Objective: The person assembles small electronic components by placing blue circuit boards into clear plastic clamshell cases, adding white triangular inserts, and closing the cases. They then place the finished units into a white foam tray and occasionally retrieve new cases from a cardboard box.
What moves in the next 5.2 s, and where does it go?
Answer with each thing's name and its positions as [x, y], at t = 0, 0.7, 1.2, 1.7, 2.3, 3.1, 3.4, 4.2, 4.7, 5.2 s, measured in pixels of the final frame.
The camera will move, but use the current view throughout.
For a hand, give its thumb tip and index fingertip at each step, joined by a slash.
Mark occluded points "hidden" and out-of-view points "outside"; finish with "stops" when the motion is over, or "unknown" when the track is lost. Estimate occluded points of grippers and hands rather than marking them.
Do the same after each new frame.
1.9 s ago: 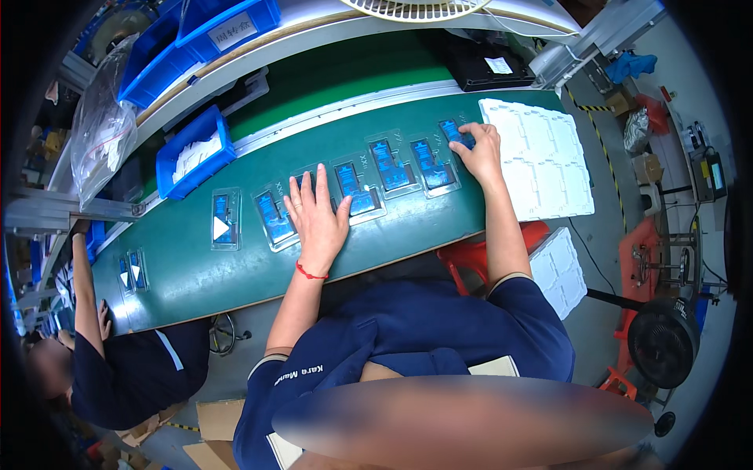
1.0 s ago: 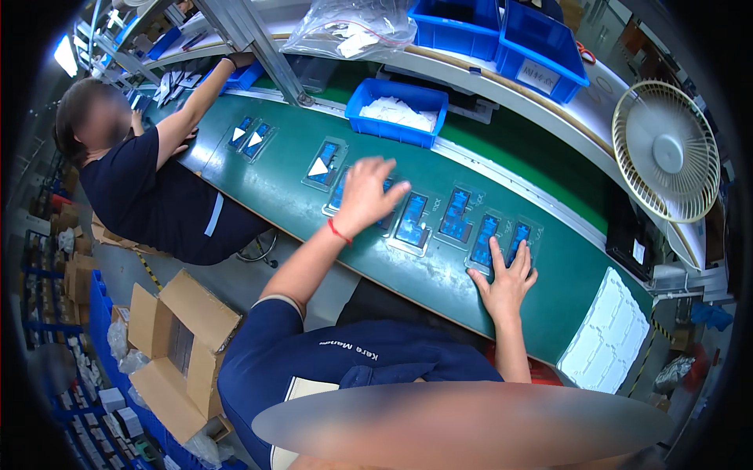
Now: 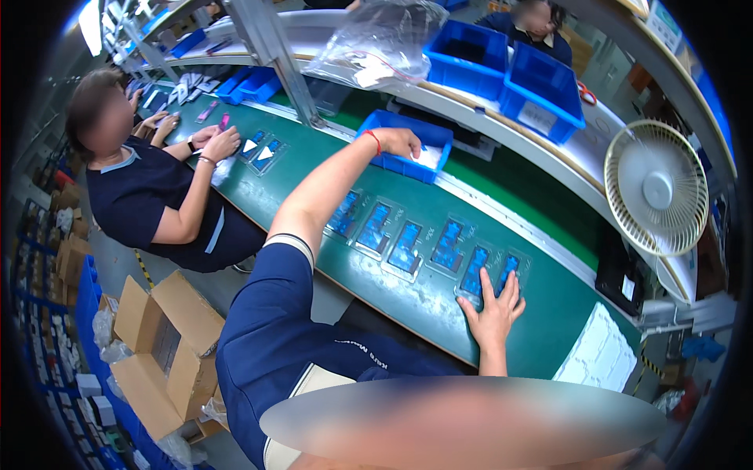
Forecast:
bunch of white triangular inserts: [424, 155] [408, 133] [411, 142] [425, 153] [412, 126] [407, 133] [396, 126] [389, 213] [336, 241] [358, 247]
left hand: [407, 162]/[416, 157] [405, 127]/[404, 126] [408, 138]/[407, 136] [414, 160]/[417, 152] [412, 118]/[411, 117] [409, 122]/[407, 123] [396, 113]/[397, 118] [390, 204]/[391, 193] [334, 237]/[334, 229] [356, 245]/[358, 232]

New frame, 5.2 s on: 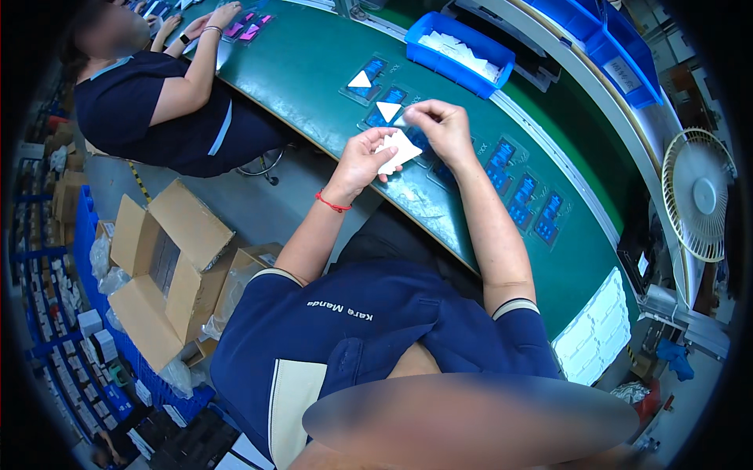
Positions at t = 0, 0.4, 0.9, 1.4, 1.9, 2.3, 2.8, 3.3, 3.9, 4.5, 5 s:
clear case with blue board: [366, 78] [366, 78] [366, 78] [366, 78] [366, 78] [366, 78] [366, 78] [366, 78] [366, 78] [366, 78] [328, 67]
clear case with blue board: [385, 109] [385, 109] [385, 109] [385, 109] [385, 109] [385, 109] [385, 109] [385, 109] [385, 109] [392, 105] [355, 84]
clear case with blue board: [500, 164] [500, 164] [500, 164] [500, 164] [500, 164] [500, 164] [500, 164] [500, 164] [500, 164] [500, 164] [479, 179]
clear case with blue board: [548, 216] [548, 216] [548, 216] [548, 216] [548, 216] [548, 216] [548, 216] [546, 215] [548, 212] [549, 213] [512, 191]
bunch of white triangular inserts: [399, 150] [408, 151] [422, 150] [438, 163] [460, 184] [485, 184] [484, 167] [466, 58] hidden hidden hidden
left hand: [397, 148]/[399, 134] [416, 149]/[416, 136] [426, 149]/[423, 137] [447, 160]/[449, 150] [471, 181]/[474, 173] [494, 186]/[502, 161] [496, 163]/[506, 142] [467, 49]/[462, 41] [539, 155]/[543, 138] [419, 118]/[393, 83] [365, 86]/[345, 75]
right hand: [408, 114]/[406, 112] [422, 148]/[424, 143] [455, 157]/[460, 151] [491, 183]/[498, 178] [527, 190]/[531, 191] [509, 198]/[514, 190] [557, 222]/[559, 215] [542, 221]/[552, 215] [539, 220]/[557, 210] [506, 238]/[527, 200] [469, 215]/[489, 179]

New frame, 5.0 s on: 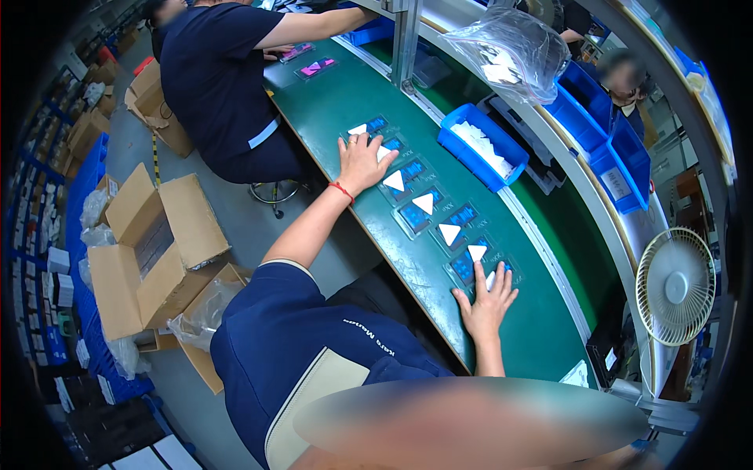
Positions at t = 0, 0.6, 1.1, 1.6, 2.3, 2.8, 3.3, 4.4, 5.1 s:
clear case with blue board: [368, 127] [325, 80] stops
clear case with blue board: [386, 149] [333, 96] stops
clear case with blue board: [420, 209] [367, 138] [354, 129] [375, 133] stops
clear case with blue board: [471, 261] [413, 180] [404, 167] stops
clear case with blue board: [498, 277] [441, 205] [432, 191] stops
white foam tray: [575, 376] hidden hidden [565, 413] [553, 457] outside outside outside outside
left hand: [394, 154]/[380, 138] [375, 152]/[361, 134] [386, 160]/[378, 148] [505, 344]/[513, 335] [499, 307]/[508, 303] stops
right hand: [454, 293]/[479, 264] [401, 208]/[427, 183] [538, 306]/[568, 295] [546, 396]/[551, 403] [518, 456]/[536, 454] [392, 469]/outside outside/[413, 465] outside [572, 366]/[588, 371]

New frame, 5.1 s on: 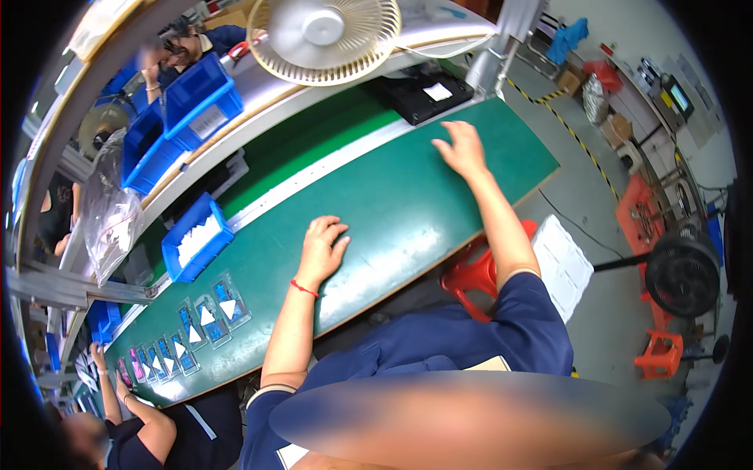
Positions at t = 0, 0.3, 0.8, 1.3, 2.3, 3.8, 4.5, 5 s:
black plastic tray: [424, 92] [421, 90] [432, 101] [469, 151] [475, 161] stops
clear plastic bag of parts: hidden hidden [426, 81] [426, 81] [500, 127] [343, 200] [349, 195] [297, 224]
white sheet of blue labels: hidden hidden [465, 149] [465, 149] [465, 149] [484, 133] [420, 190] [373, 226]
left hand: [347, 240]/[344, 228] [346, 244]/[344, 232] [347, 244]/[345, 233] [347, 243]/[346, 231] [346, 242]/[345, 230] [362, 242]/[338, 200] [381, 228]/[355, 187] [307, 245]/[291, 226]
right hand: [437, 142]/[446, 122] [402, 116]/[406, 105] [424, 142]/[430, 130] [484, 215]/[491, 198] [503, 129]/[517, 116] [505, 116]/[509, 116] [424, 149]/[419, 138] [365, 197]/[364, 186]

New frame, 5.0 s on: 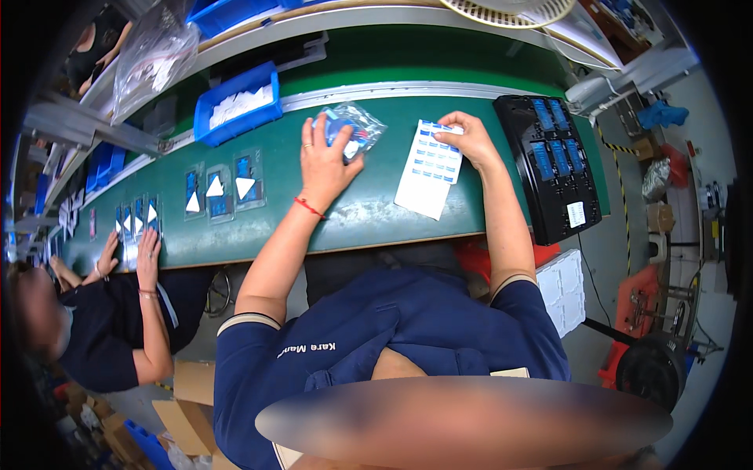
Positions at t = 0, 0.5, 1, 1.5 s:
clear plastic bag of parts: [351, 130] [295, 157] [292, 161] [288, 161]
white sheet of blue labels: [429, 168] [357, 174] stops
left hand: [356, 155]/[351, 128] [306, 180]/[291, 157] [308, 180]/[289, 156] [309, 179]/[285, 156]
right hand: [435, 138]/[438, 127] [384, 129]/[392, 108] [376, 212]/[369, 178] [373, 214]/[373, 179]

